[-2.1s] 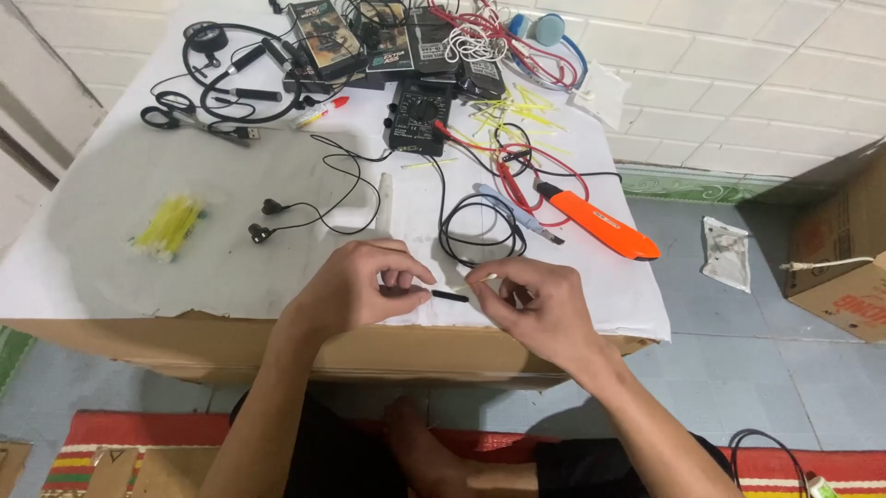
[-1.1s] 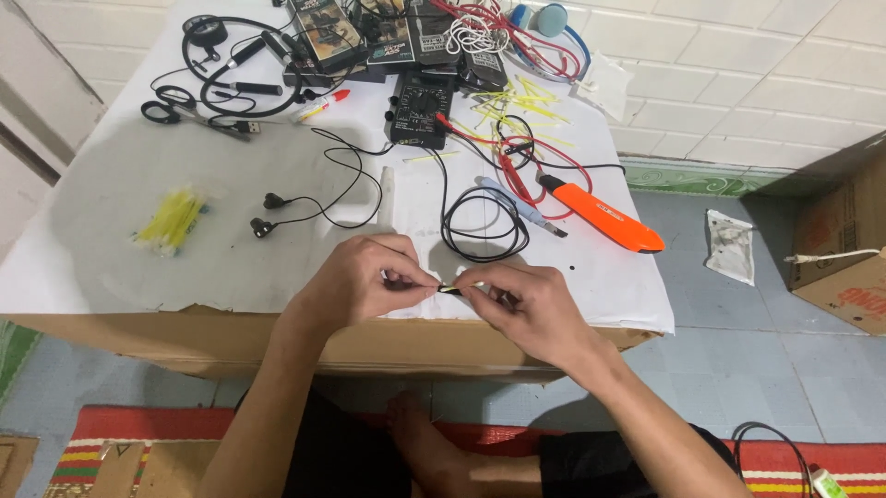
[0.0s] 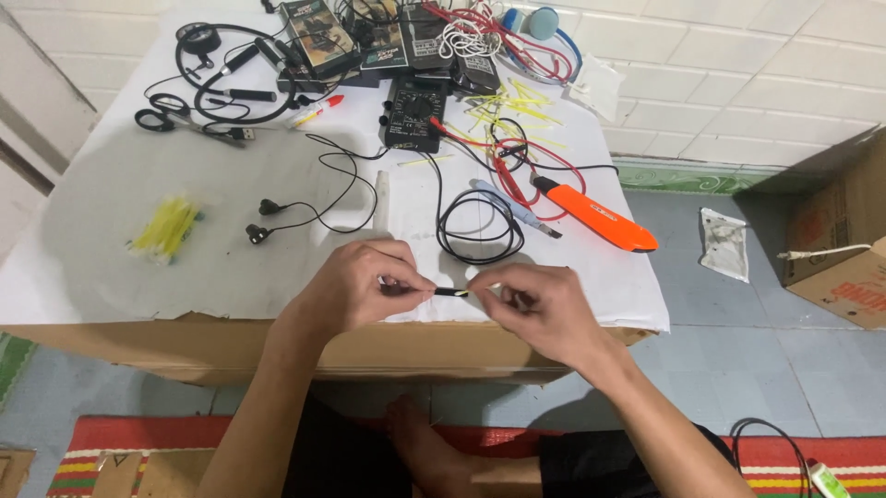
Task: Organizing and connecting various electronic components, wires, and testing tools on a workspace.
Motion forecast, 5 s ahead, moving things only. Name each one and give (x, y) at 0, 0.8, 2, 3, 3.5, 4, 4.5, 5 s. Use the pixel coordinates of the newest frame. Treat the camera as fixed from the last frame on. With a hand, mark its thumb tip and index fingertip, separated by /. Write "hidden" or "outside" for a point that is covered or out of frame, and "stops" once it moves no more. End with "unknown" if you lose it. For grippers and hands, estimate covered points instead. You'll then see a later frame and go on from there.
yellow cotton swab: (465, 292) (446, 291) (464, 293) (512, 275) (467, 286) (457, 281) (451, 284) (463, 281)
left hand: (422, 296)/(423, 301) (421, 293)/(423, 300) (424, 295)/(422, 300) (426, 268)/(415, 266) (424, 291)/(429, 271) (422, 285)/(429, 281) stops
right hand: (483, 293)/(470, 288) (463, 298)/(447, 297) (480, 294)/(466, 293) (515, 281)/(505, 272) (468, 303)/(460, 297) (457, 309)/(452, 304) (456, 307)/(452, 310) (466, 305)/(461, 301)

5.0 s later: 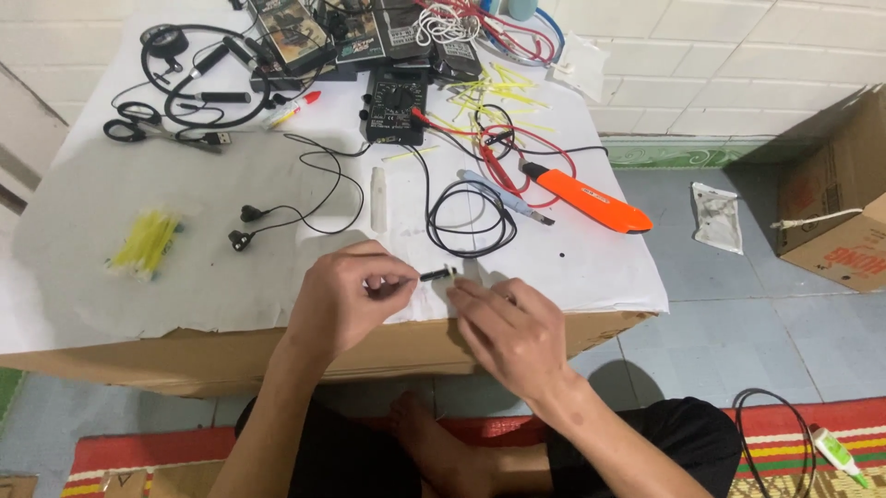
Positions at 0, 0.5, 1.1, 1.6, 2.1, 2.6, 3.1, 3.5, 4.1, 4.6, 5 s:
yellow cotton swab: (453, 277) (423, 288) (448, 270) (432, 279) (436, 283) (430, 291) (426, 292) (441, 285) (435, 286) (433, 289) (458, 285)
left hand: (409, 285)/(415, 282) (406, 287)/(412, 281) (406, 285)/(407, 284) (405, 287)/(407, 284) (404, 290)/(406, 286) (408, 297)/(408, 292) (407, 297)/(407, 292) (405, 294)/(408, 289) (422, 336)/(412, 292) (467, 369)/(418, 280) (476, 368)/(410, 305)
right hand: (458, 301)/(452, 298) (433, 310)/(421, 310) (455, 293)/(445, 290) (438, 301)/(431, 303) (446, 307)/(436, 307) (443, 316)/(429, 318) (447, 307)/(434, 312) (460, 305)/(451, 307) (451, 322)/(440, 306) (450, 326)/(443, 304) (478, 311)/(472, 290)

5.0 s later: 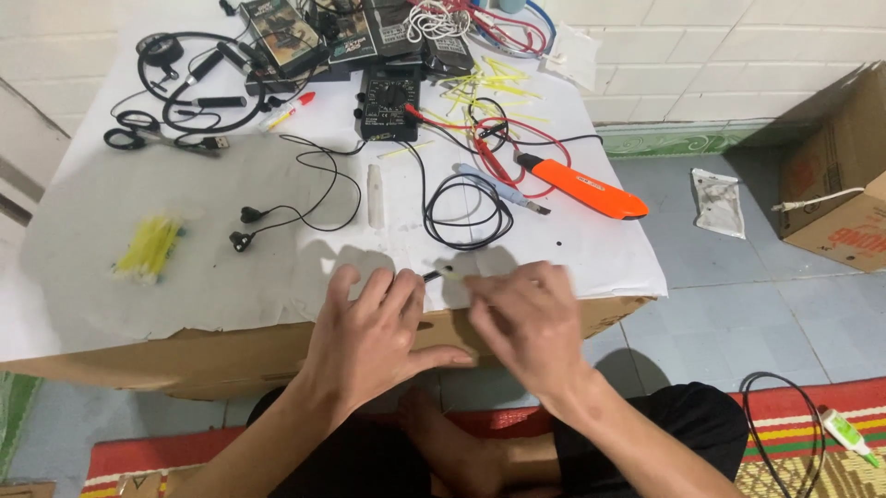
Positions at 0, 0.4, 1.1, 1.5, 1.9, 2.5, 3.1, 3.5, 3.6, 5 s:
yellow cotton swab: (454, 277) (448, 271) (440, 282) (418, 290) (432, 284) (427, 291) (561, 347) (536, 363) (533, 357) (436, 258)
left hand: (475, 358)/(408, 298) (439, 326)/(402, 302) (411, 249)/(388, 251) (396, 239)/(371, 247) (368, 228)/(357, 242) (388, 211)/(417, 250) (419, 275)/(413, 276) (409, 267)/(397, 277) (405, 261)/(396, 272) (406, 278)/(408, 272)
right hand: (475, 301)/(468, 281) (467, 298)/(463, 284) (452, 303)/(450, 302) (440, 324)/(427, 303) (449, 319)/(439, 294) (442, 321)/(432, 304) (579, 379)/(575, 369) (557, 387)/(558, 384) (560, 387)/(560, 385) (450, 273)/(447, 260)

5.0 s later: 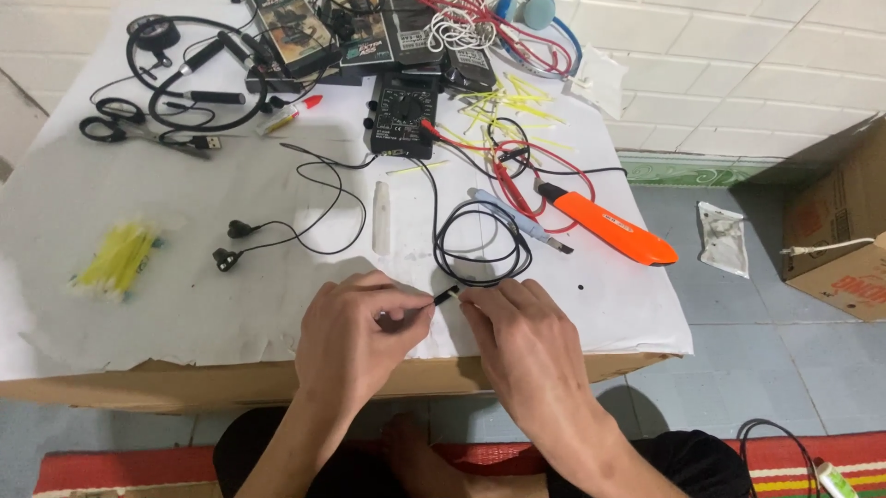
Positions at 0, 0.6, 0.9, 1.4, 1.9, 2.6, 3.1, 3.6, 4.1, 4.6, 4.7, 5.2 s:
yellow cotton swab: (458, 295) (454, 289) (464, 288) (461, 290) (456, 294) (442, 300) (431, 305) (439, 301) (587, 354) (592, 290) (609, 275) (456, 268)
left hand: (423, 314)/(425, 307) (423, 312)/(423, 312) (425, 313)/(428, 310) (425, 314)/(430, 311) (422, 322)/(423, 309) (416, 324)/(416, 318) (418, 321)/(420, 309) (420, 324)/(421, 314) (479, 400)/(479, 373) (406, 340)/(398, 311) (400, 320)/(399, 296) (411, 309)/(412, 298)
right hand: (473, 313)/(470, 298) (474, 310)/(471, 289) (486, 296)/(486, 285) (473, 312)/(471, 294) (473, 315)/(468, 296) (455, 315)/(452, 308) (447, 301)/(445, 298) (459, 300)/(457, 296) (600, 378)/(575, 329) (607, 303)/(578, 285) (611, 295)/(593, 299) (440, 298)/(446, 286)

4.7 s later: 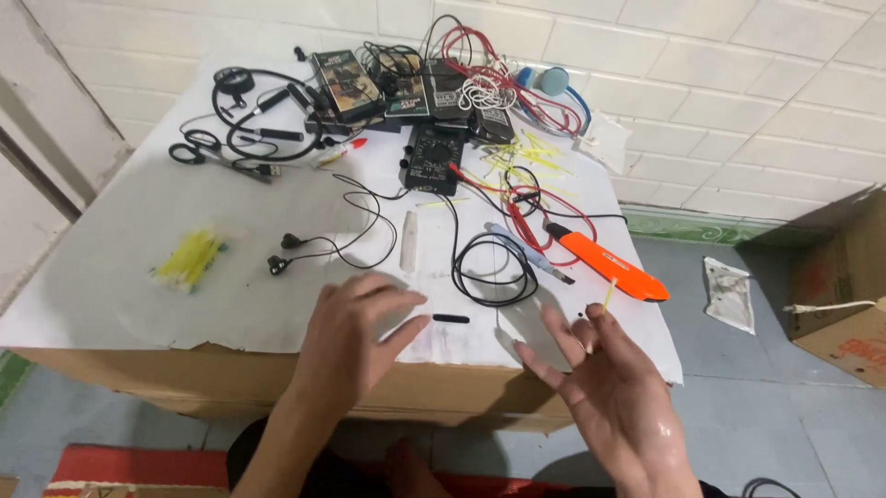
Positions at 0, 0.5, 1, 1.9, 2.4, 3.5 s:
yellow cotton swab: (608, 296) (477, 285) (469, 296) (485, 296) (485, 303) (487, 304)
left hand: (422, 326)/(422, 305) (431, 320)/(432, 310) (433, 318)/(432, 310) (433, 322)/(434, 320) stops
right hand: (610, 315)/(593, 317) (458, 310)/(463, 300) (452, 305)/(458, 309) (475, 312)/(479, 318) (474, 319)/(477, 320) (472, 313)/(479, 327)

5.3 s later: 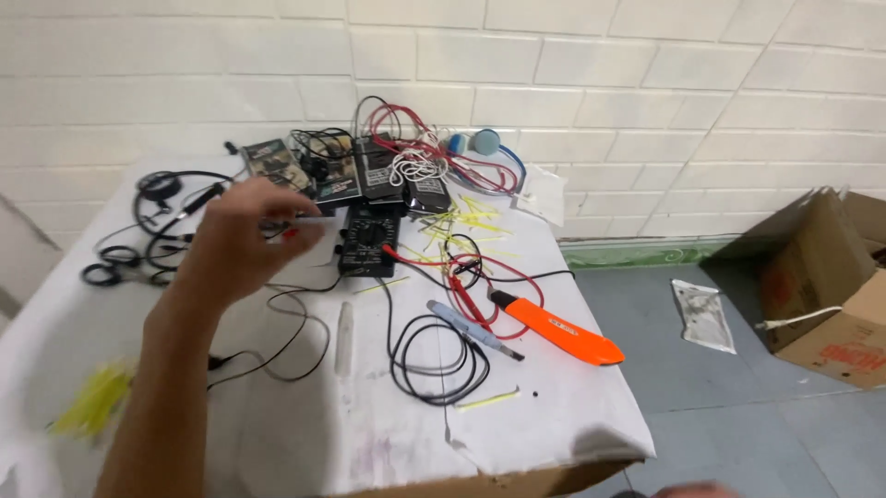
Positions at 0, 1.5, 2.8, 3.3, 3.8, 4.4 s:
black wired earbuds: (281, 342) (303, 329) stops
left hand: (319, 231)/(313, 210) (363, 272)/(368, 265) (365, 273)/(375, 266) (367, 274)/(375, 264) (370, 272)/(377, 265) (372, 269)/(387, 248)

